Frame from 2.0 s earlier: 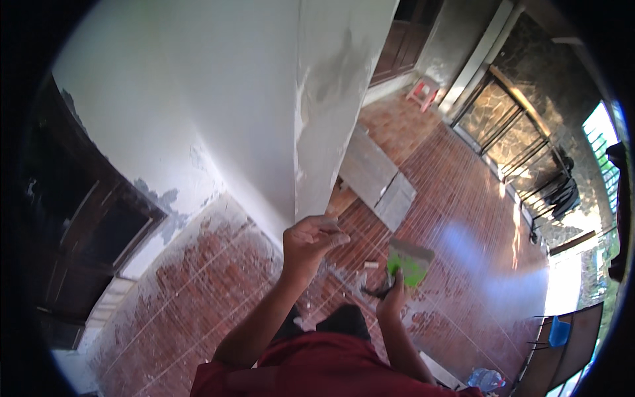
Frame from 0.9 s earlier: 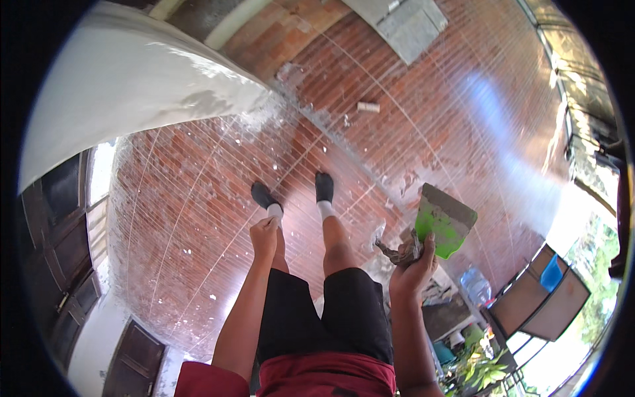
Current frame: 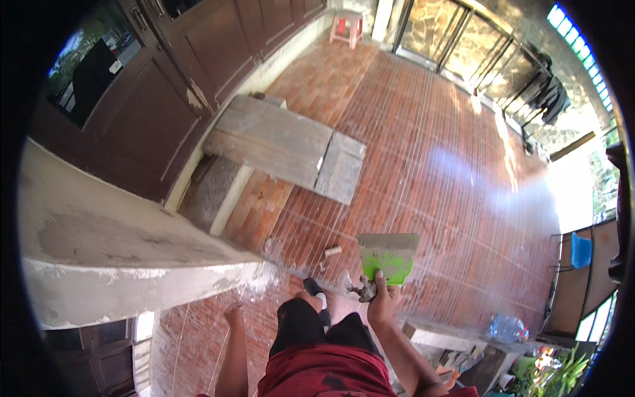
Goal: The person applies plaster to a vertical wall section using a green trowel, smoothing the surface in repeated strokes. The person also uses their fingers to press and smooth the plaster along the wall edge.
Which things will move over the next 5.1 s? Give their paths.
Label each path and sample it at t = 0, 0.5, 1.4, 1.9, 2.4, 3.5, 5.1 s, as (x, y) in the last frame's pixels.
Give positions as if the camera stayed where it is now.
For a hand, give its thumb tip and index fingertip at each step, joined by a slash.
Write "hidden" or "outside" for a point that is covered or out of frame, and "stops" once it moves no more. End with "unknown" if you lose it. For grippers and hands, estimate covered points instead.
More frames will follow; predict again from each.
green plastic trowel: (387, 257) (380, 163) (149, 352) hidden hidden hidden hidden
lump of grey plaster in plastic wrap: (365, 291) (364, 212) (197, 382) (198, 384) (200, 386) (224, 393) hidden
left hand: (237, 302)/(239, 303) (278, 207)/(285, 208) (157, 377)/(156, 370) unknown
right hand: (380, 273)/(371, 275) (375, 190)/(365, 188) (175, 368)/(175, 358) (169, 368)/(160, 354) (194, 374)/(189, 362) (219, 386)/(218, 371) (218, 388)/(214, 375)

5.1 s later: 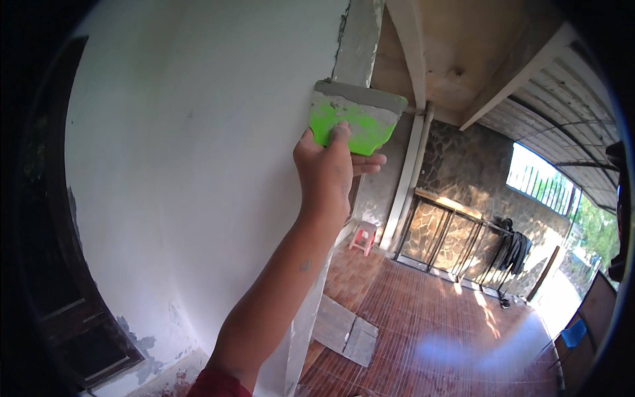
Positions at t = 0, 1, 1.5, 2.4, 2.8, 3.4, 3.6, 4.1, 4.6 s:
green plastic trowel: (354, 116) (317, 237) (329, 209) (356, 150) (332, 297) (343, 355) (347, 354) (348, 359) (364, 346)
left hand: (345, 122)/(351, 125) (300, 256)/(303, 243) (316, 220)/(318, 214) (345, 170)/(345, 165) (318, 318)/(314, 301) (332, 376)/(327, 361) (340, 386)/(333, 369) outside/(328, 393) outside
right hand: (369, 396)/(365, 389) outside outside/(371, 395) outside/(368, 394) outside/(363, 395) (350, 380)/(341, 379) (353, 375)/(344, 376) (355, 375)/(347, 376) (372, 360)/(368, 358)

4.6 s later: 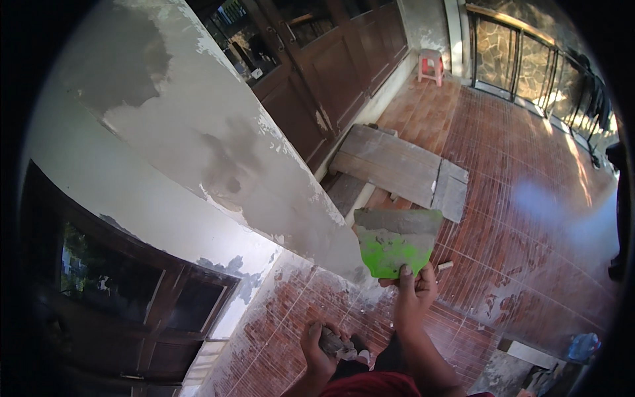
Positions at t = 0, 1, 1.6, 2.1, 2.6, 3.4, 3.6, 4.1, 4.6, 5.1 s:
green plastic trowel: (396, 240) (369, 278) (374, 329) (374, 315) (371, 303) (358, 286) (359, 281) (314, 242) (237, 235) (188, 212)
lump of grey plaster in plastic wrap: (334, 343) (278, 309) (262, 247) (264, 250) (267, 254) (217, 230) (215, 231) (221, 238) (228, 254) (218, 263)
left hand: (315, 325)/(322, 322) (272, 291)/(275, 298) (285, 230)/(267, 240) (283, 232)/(268, 243) (288, 244)/(267, 250) (229, 203)/(216, 224) (226, 207)/(212, 226) (211, 220)/(212, 227) (223, 234)/(226, 243) (215, 243)/(219, 251)
right hand: (406, 268)/(402, 261) (383, 293)/(383, 281) (377, 346)/(387, 333) (380, 333)/(387, 320) (378, 320)/(384, 308) (373, 301)/(373, 289) (373, 297)/(373, 284) (321, 276)/(329, 259) (229, 262)/(236, 244) (204, 250)/(186, 219)

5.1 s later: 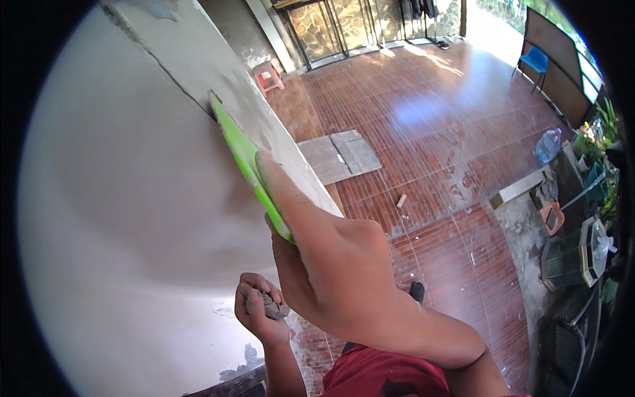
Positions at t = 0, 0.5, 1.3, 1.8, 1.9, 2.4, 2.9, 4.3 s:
green plastic trowel: (246, 164) (297, 212) (319, 157) (346, 158) (324, 167) (292, 192) (307, 180) (304, 203)
lump of grey plaster in plastic wrap: (271, 307) (278, 296) (277, 292) (275, 292) (275, 293) (276, 294) (280, 292) (286, 281)
left hand: (249, 286)/(259, 295) (253, 278)/(264, 288) (252, 276)/(265, 281) (250, 277)/(262, 280) (249, 277)/(262, 280) (251, 278)/(265, 282) (256, 275)/(270, 280) (264, 263)/(273, 260)
right hand: (285, 231)/(265, 151) (340, 261)/(329, 209) (344, 198)/(337, 153) (348, 182)/(345, 145) (345, 196)/(340, 160) (326, 242)/(302, 191) (342, 234)/(320, 185) (332, 239)/(308, 215)

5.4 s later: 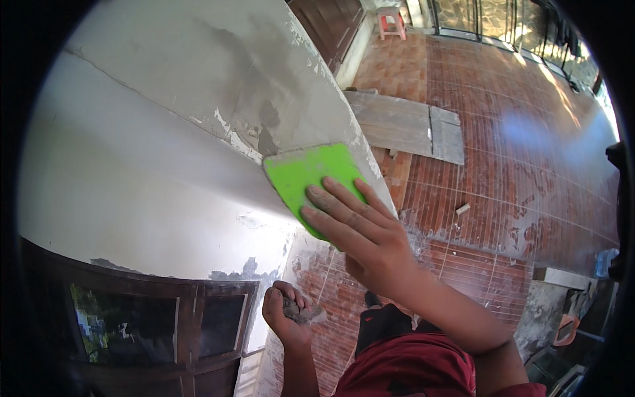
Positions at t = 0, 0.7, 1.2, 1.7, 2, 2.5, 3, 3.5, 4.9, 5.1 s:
green plastic trowel: (315, 186) (339, 174) (341, 188) (368, 166) (335, 163) (215, 166) (226, 180) (210, 179) (259, 241) (236, 179)
lump of grey plaster in plastic wrap: (298, 311) (302, 317) (307, 314) (300, 310) (285, 294) (257, 282) (269, 280) hidden hidden hidden
left hand: (272, 292)/(286, 294) (274, 296)/(288, 300) (280, 293)/(292, 296) (276, 289)/(284, 291) (265, 271)/(271, 276) (247, 254)/(261, 250) (253, 249)/(266, 251) (252, 255)/(272, 236) (271, 258)/(282, 252) (272, 260)/(281, 255)
right hand: (340, 225)/(307, 203) (372, 210)/(335, 195) (370, 223)/(346, 194) (409, 169)/(403, 130) (348, 204)/(350, 149) (231, 239)/(204, 199) (246, 258)/(223, 222) (233, 264)/(208, 240) (297, 309)/(263, 307) (279, 279)/(238, 266)

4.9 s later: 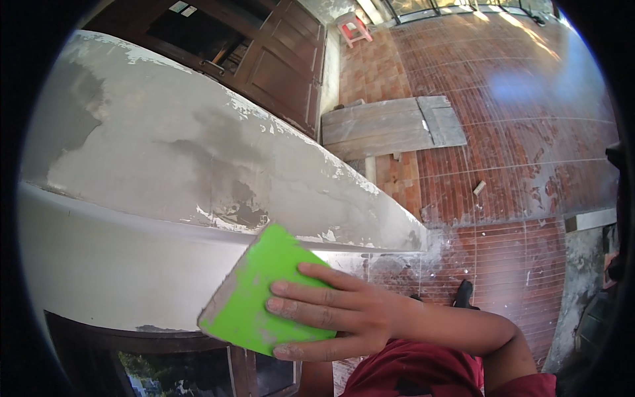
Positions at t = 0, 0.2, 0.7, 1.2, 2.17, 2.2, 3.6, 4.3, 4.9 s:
green plastic trowel: (263, 293) (232, 252) (296, 273) (277, 248) (278, 225) (278, 219) (256, 243) (254, 277) (253, 305)
lump of grey plaster in plastic wrap: hidden hidden hidden hidden (318, 293) (319, 294) hidden (350, 309) (351, 311)
left hand: (296, 295)/(304, 287) (297, 297)/(304, 290) (302, 288)/(309, 285) (296, 288)/(307, 273) (307, 275)/(320, 269) (305, 276)/(318, 268) (309, 283)/(322, 283) (326, 290)/(339, 294) (332, 291)/(340, 295)
right hand: (307, 338)/(274, 342) (287, 318)/(248, 315) (335, 314)/(307, 303) (284, 298)/(264, 263) (304, 274)/(283, 239) (299, 271)/(276, 237) (261, 299)/(236, 264) (273, 331)/(246, 304) (275, 353)/(246, 328)

